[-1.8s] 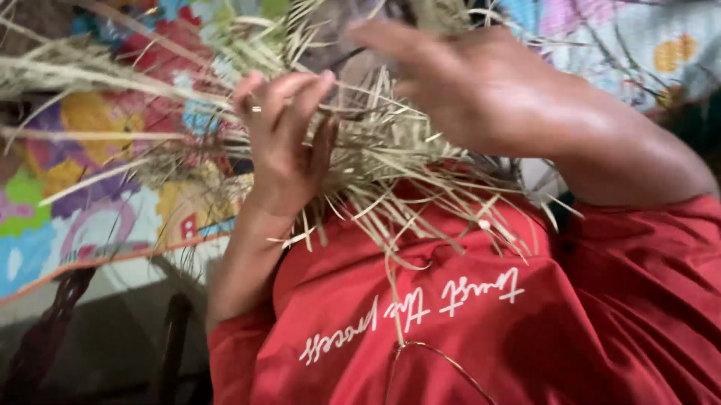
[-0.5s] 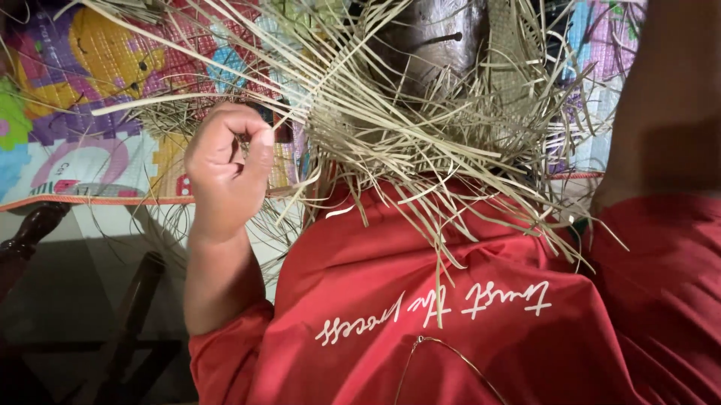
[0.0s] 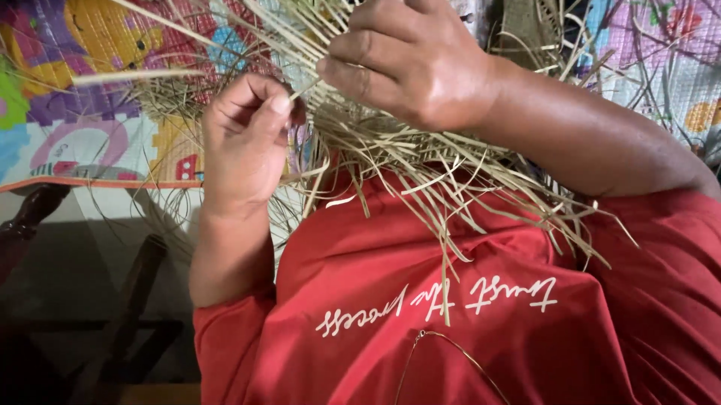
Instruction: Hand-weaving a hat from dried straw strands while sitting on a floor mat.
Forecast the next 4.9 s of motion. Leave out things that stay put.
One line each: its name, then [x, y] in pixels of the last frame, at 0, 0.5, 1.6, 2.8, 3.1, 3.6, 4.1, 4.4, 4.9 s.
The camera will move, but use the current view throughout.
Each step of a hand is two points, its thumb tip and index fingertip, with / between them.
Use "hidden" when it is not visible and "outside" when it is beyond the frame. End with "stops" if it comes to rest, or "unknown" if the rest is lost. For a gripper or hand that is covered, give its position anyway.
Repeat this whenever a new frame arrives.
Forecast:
partly woven straw hat: [400, 118] [376, 115] [397, 100] [421, 96] [416, 98] stops
left hand: [284, 105]/[282, 107] [248, 137]/[247, 137] [294, 127]/[289, 120] [337, 63]/[335, 67] [338, 60]/[336, 70] [341, 58]/[339, 64] [340, 59]/[341, 60] [344, 56]/[345, 60] [342, 57]/[338, 53]
right hand: [344, 80]/[326, 59] [348, 85]/[327, 81] [353, 24]/[360, 25] [372, 23]/[375, 22] outside [379, 58]/[392, 36] [370, 56]/[360, 39] [364, 57]/[353, 42] [338, 49]/[339, 48]

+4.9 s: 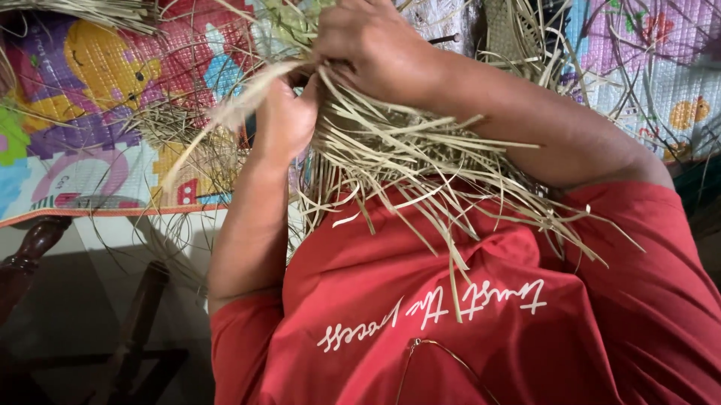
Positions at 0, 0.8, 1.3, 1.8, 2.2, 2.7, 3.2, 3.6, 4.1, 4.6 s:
partly woven straw hat: [400, 113] [403, 117] [404, 113] [403, 111] [401, 110] [395, 120] [397, 119] [394, 118] [388, 124] [393, 128]
left hand: [326, 73]/[322, 69] [330, 76]/[332, 77] [333, 73]/[332, 73] [337, 67]/[335, 79] [332, 74]/[333, 74] [326, 67]/[327, 77] [326, 68]/[327, 79] [323, 74]/[321, 81] [320, 55]/[316, 76] [321, 64]/[318, 74]
right hand: [321, 67]/[322, 66] [312, 55]/[301, 42] [337, 61]/[329, 51] [332, 73]/[332, 60] [341, 74]/[344, 70] [343, 72]/[333, 65] [343, 72]/[343, 66] [342, 54]/[345, 39] [361, 90]/[362, 85] [354, 108]/[366, 106]

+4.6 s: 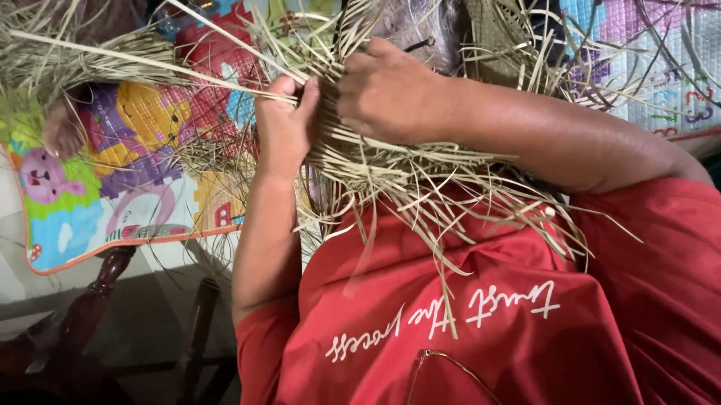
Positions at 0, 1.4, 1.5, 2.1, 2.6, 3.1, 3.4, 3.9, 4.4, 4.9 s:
left hand: [318, 80]/[316, 90] [320, 105]/[324, 121] [319, 107]/[323, 119] [323, 105]/[326, 116] [323, 104]/[324, 113] [324, 108]/[324, 106] [324, 100]/[328, 107] [325, 105]/[327, 101] [312, 88]/[315, 93] [317, 115]/[321, 121]
right hand: [350, 119]/[363, 115] [359, 97]/[389, 103] [361, 96]/[389, 98] [336, 83]/[327, 87] [350, 104]/[340, 98] [312, 91]/[298, 86] [320, 88]/[316, 86] [310, 90]/[313, 87] [342, 106]/[358, 106] [350, 103]/[353, 85]

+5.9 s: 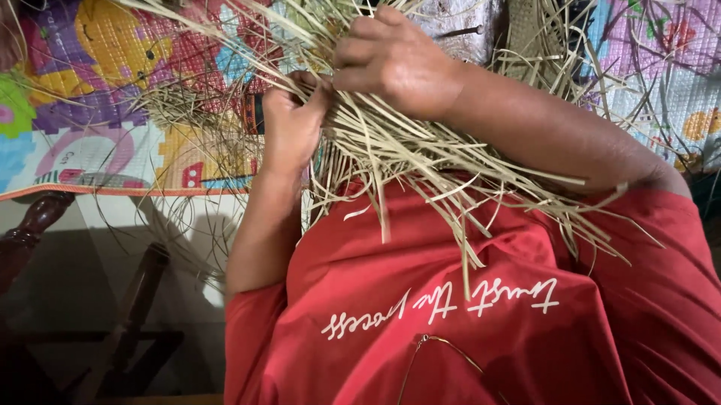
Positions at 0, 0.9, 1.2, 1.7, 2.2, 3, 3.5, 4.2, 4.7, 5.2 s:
partly woven straw hat: [406, 115] [405, 117] [415, 104] [413, 105] [403, 113] [398, 115] [401, 114] [400, 114] [403, 116] [406, 114]
left hand: [329, 86]/[329, 91] [328, 81]/[330, 92] [323, 75]/[320, 87] [334, 78]/[327, 63] [326, 73]/[331, 69] [317, 95]/[315, 110] [321, 101]/[324, 107] [319, 90]/[322, 96] [330, 92]/[330, 92] [333, 94]/[324, 79]
right hand: [351, 87]/[339, 80] [332, 73]/[328, 67] [334, 68]/[336, 65] [314, 65]/[313, 57] [360, 94]/[361, 90] [338, 81]/[350, 76] [323, 96]/[329, 87] [340, 96]/[331, 85] [327, 77]/[330, 73] [321, 78]/[324, 76]

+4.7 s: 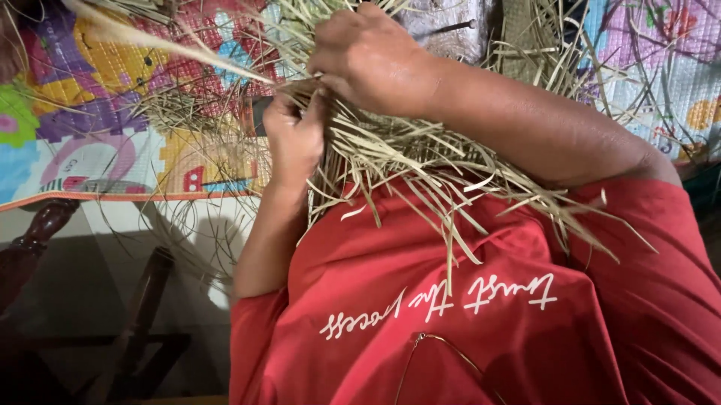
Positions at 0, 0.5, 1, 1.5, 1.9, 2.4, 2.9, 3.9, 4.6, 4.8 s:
left hand: [326, 93]/[326, 92] [329, 95]/[319, 79] [317, 73]/[320, 87] [309, 98]/[307, 96] [311, 113]/[314, 125] [307, 115]/[311, 123] [311, 118]/[312, 115] [310, 113]/[317, 115] stops
right hand: [322, 78]/[326, 74] [317, 79]/[319, 77] [354, 100]/[352, 103] [394, 125]/[387, 111] [360, 100]/[378, 94] [331, 99]/[319, 99] [340, 114]/[330, 111] [334, 111]/[318, 110] [313, 106]/[320, 101] [339, 107]/[329, 104]

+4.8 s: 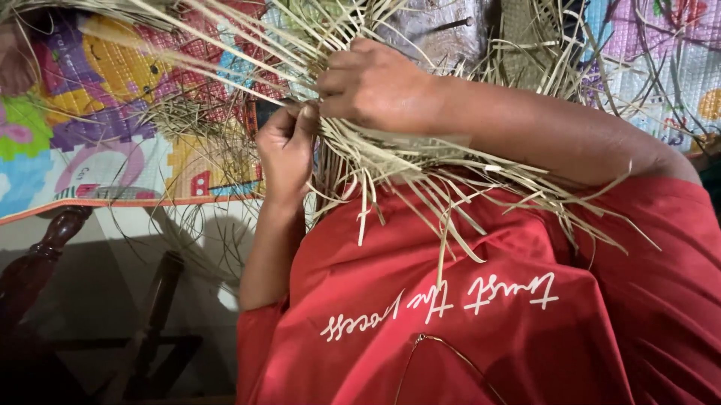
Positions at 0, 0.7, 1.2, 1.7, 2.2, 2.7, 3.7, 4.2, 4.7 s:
partly woven straw hat: [400, 113] [398, 114] [408, 117] [419, 128] [299, 187] [337, 133] stops
single straw strand: hidden hidden hidden hidden hidden hidden hidden [122, 157] [364, 173]
left hand: [313, 111]/[319, 116] [312, 107]/[317, 111] [315, 109]/[305, 100] [307, 102]/[300, 112] [240, 138]/[227, 132] [278, 164]/[284, 171] [201, 143]/[203, 142] [145, 166]/[139, 162] [368, 206]/[357, 206]
right hand: [340, 109]/[330, 106] [325, 101]/[321, 102] [284, 93]/[280, 88] [360, 161]/[358, 143] [465, 142]/[448, 136] [603, 58]/[599, 59] [600, 52]/[600, 54] outside [387, 163]/[369, 167]

